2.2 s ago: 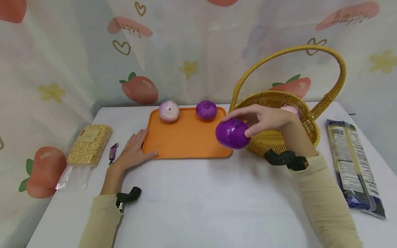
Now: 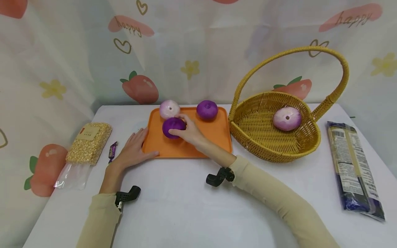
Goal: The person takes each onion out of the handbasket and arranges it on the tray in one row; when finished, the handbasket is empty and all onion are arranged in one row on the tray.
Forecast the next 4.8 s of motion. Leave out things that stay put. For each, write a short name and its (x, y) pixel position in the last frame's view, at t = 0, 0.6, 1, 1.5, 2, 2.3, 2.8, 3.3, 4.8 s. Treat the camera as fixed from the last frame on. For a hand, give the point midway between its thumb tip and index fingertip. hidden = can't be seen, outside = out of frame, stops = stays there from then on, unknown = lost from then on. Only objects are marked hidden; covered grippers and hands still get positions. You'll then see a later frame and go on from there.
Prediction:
right hand: (180, 122) (178, 126) (177, 126) (175, 128) (180, 126) (185, 122) (187, 118) (193, 113) (260, 108)

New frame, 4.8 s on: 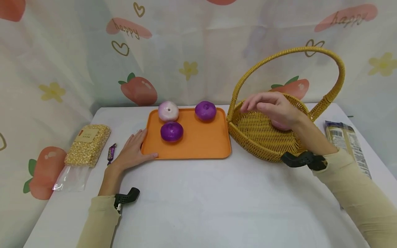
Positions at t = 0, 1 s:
right hand: (258, 108) (271, 95)

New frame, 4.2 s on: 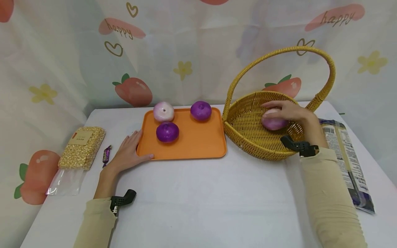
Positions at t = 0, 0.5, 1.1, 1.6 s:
pale purple onion: (275, 119) (273, 118) (271, 114) (264, 112)
right hand: (269, 112) (269, 114) (268, 109) (262, 106)

